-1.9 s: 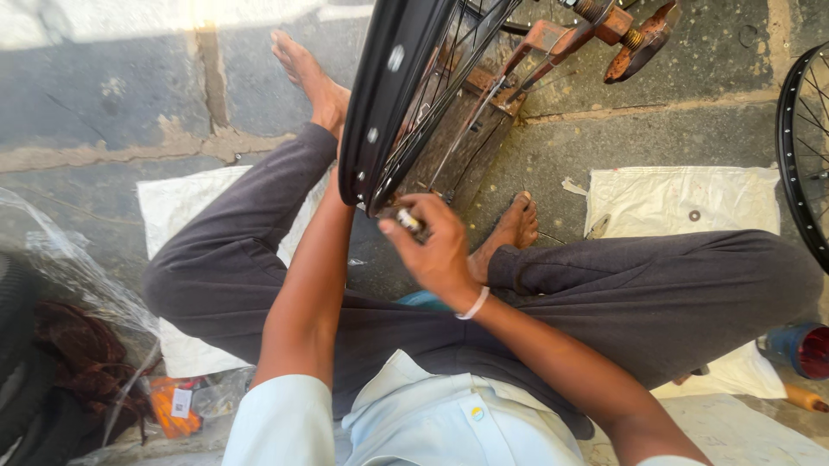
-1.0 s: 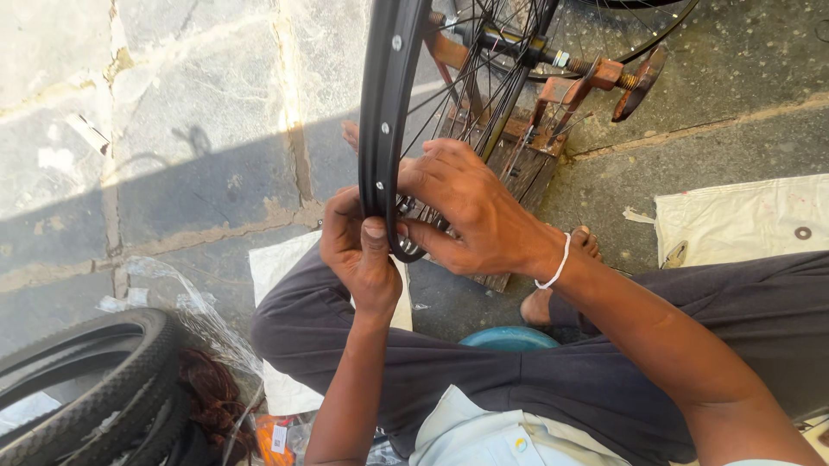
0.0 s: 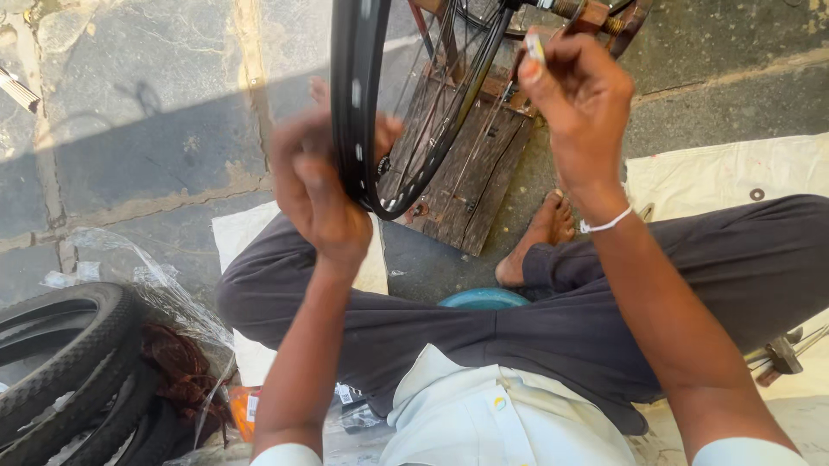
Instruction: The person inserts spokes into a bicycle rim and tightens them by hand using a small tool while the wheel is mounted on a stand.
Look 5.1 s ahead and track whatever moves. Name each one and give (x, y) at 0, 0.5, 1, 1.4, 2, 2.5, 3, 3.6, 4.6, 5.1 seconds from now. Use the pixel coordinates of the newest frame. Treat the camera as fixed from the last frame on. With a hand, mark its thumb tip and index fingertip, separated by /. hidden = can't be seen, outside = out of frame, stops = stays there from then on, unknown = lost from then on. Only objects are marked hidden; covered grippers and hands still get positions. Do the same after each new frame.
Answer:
black spoked bicycle wheel: (414, 78) (388, 101) (361, 121) (336, 121) (331, 125) (344, 124) (347, 127) (378, 128) (413, 127) (363, 127)
small round metal spoke wrench: (534, 49) (451, 171) stops
left hand: (315, 186)/(342, 142) (389, 221)/(408, 222) (398, 211)/(409, 215) (397, 212)/(406, 220) (409, 215)/(403, 216) (411, 210)/(396, 192) (401, 211)/(389, 198) (362, 194)/(344, 181) (344, 147)/(304, 105) (406, 214)/(377, 195)
right hand: (528, 73)/(533, 76) (443, 182)/(446, 169) stops

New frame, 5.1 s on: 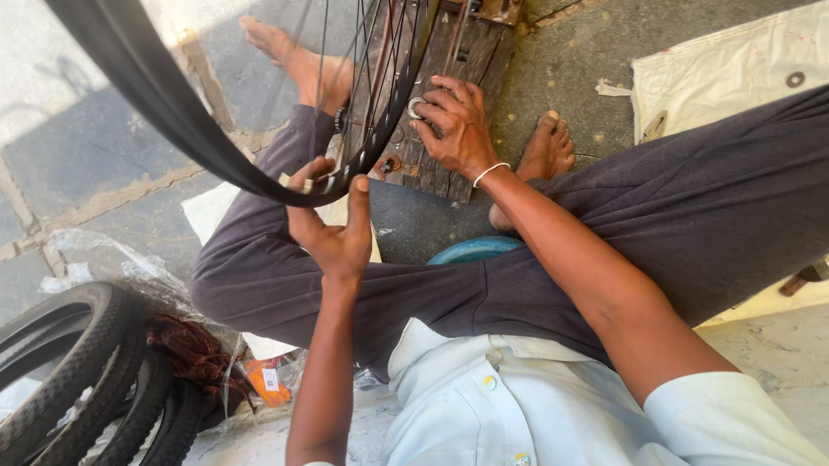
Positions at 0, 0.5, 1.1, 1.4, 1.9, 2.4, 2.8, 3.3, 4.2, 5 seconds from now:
black spoked bicycle wheel: (285, 78) (273, 71) outside outside outside outside outside outside outside (323, 22)
small round metal spoke wrench: (417, 109) (417, 109) (295, 117) (283, 101) (259, 69) (224, 23) (219, 10) outside outside hidden
left hand: (362, 176)/(322, 160) (368, 164)/(351, 149) (324, 170)/(263, 128) (263, 109)/(156, 18) (255, 100)/(152, 9) (252, 103)/(179, 25) (249, 106)/(173, 26) (231, 70)/(177, 5) outside (357, 162)/(373, 167)
right hand: (416, 124)/(419, 111) (416, 125)/(419, 113) (322, 153)/(306, 110) (261, 95)/outside (220, 61)/outside (247, 89)/outside (223, 53)/outside (231, 32)/outside outside (403, 79)/(445, 108)

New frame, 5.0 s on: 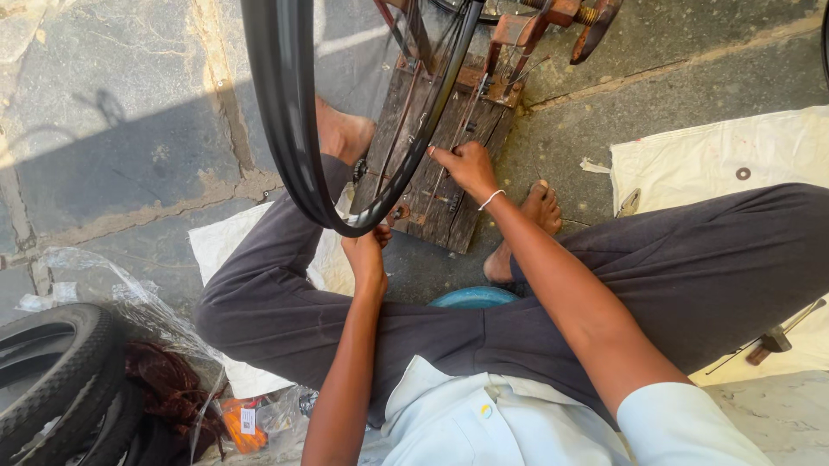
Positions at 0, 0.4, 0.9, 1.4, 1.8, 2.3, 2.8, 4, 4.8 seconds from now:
black spoked bicycle wheel: (356, 91) (348, 100) (347, 104) (344, 107) (346, 111) (353, 114) (354, 98) outside (372, 13)
left hand: (370, 209)/(384, 215) (372, 204)/(383, 204) (402, 205)/(375, 184) (395, 207)/(380, 189) (329, 226)/(307, 212) (343, 185)/(309, 172) (400, 203)/(383, 187) (342, 145)/(280, 71) (321, 106)/(238, 16)
right hand: (420, 143)/(454, 170) (420, 141)/(451, 168) (423, 144)/(454, 168) (422, 144)/(450, 168) (422, 143)/(448, 171) (424, 146)/(454, 170) (423, 144)/(452, 169) (325, 99)/(320, 61) (445, 56)/(453, 32)

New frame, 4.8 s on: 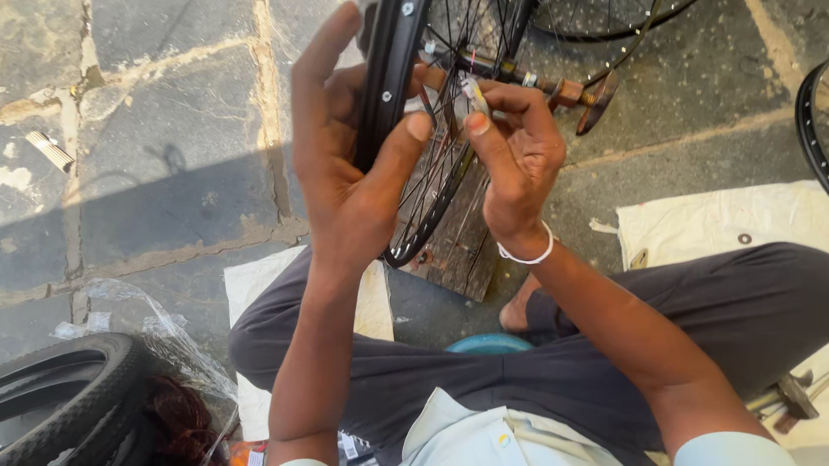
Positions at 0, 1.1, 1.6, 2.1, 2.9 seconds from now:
black spoked bicycle wheel: (440, 91) (489, 96) (507, 94) (506, 99) (476, 126)
small round metal spoke wrench: (474, 98) (530, 234) (492, 253) (441, 265) (430, 266)
left hand: (398, 150)/(350, 90) (437, 188)/(430, 177) (445, 187)/(432, 177) (445, 186)/(430, 176) (433, 184)/(429, 175)
right hand: (480, 123)/(487, 107) (535, 240)/(534, 238) (495, 259)/(495, 258) (421, 277)/(443, 270) (419, 263)/(428, 257)

